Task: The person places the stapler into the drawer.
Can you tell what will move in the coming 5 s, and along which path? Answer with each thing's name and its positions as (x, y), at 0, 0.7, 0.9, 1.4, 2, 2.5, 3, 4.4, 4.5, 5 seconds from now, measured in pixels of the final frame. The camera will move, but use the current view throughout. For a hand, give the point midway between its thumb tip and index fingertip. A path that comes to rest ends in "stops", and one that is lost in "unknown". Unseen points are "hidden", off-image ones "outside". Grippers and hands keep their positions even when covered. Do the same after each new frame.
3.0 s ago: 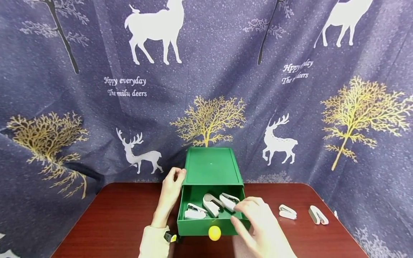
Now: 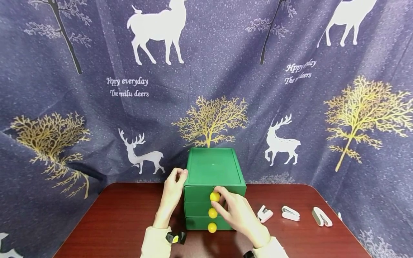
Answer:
green drawer with yellow knob: (211, 210) (211, 210) (211, 210) (212, 209) (213, 210) (213, 210) (213, 214) (215, 227) stops
right hand: (211, 199) (212, 213) (212, 216) (212, 216) (212, 216) (212, 217) (212, 223) (214, 249) (214, 251) (215, 254)

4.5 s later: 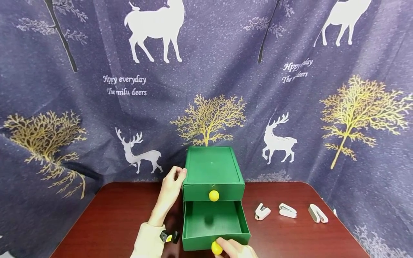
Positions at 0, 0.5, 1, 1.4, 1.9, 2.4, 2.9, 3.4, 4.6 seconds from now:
small white stapler: (318, 214) (318, 214) (318, 214) (318, 214) (318, 214) (318, 214) (317, 213) (318, 213) (312, 205)
right hand: (214, 249) (215, 252) (230, 244) (261, 213) (294, 202) (316, 203) (316, 211) (317, 216) (312, 208)

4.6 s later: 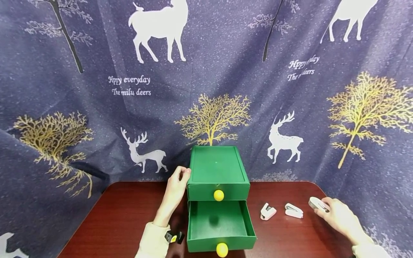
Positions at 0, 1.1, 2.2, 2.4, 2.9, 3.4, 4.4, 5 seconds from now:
small white stapler: (319, 206) (292, 206) (239, 211) (231, 214) (217, 218) (207, 221) (200, 228) (200, 227)
right hand: (318, 209) (291, 208) (237, 215) (229, 217) (215, 221) (204, 227) (200, 232) (197, 226)

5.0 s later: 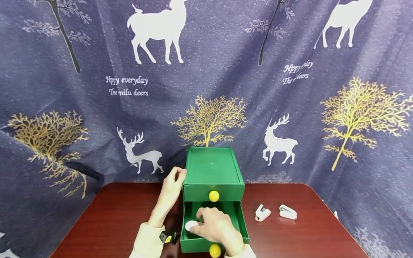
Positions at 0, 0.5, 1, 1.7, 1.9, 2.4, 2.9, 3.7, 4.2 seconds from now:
right hand: (192, 226) (198, 223) (222, 217) (269, 198) (280, 196) (290, 205) (289, 213) (285, 218) (288, 218)

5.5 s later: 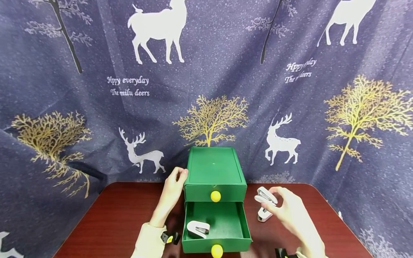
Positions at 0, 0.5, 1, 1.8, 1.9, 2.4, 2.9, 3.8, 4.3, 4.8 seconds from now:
small white stapler: (267, 197) (247, 206) (231, 213) (215, 217) stops
right hand: (264, 199) (245, 209) (229, 217) (217, 221) (217, 221) (214, 223) (212, 222) (223, 218) (252, 206) (262, 209)

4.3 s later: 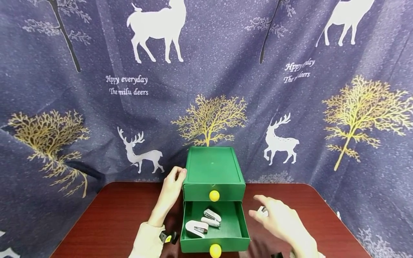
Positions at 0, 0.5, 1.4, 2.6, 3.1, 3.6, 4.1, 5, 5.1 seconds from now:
small white stapler: (263, 211) (263, 211) (263, 213) (262, 212) (266, 208) (262, 206) (248, 211) (225, 225) (225, 226)
right hand: (251, 206) (261, 208) (263, 212) (263, 217) (266, 212) (262, 209) (246, 215) (226, 228) (226, 229)

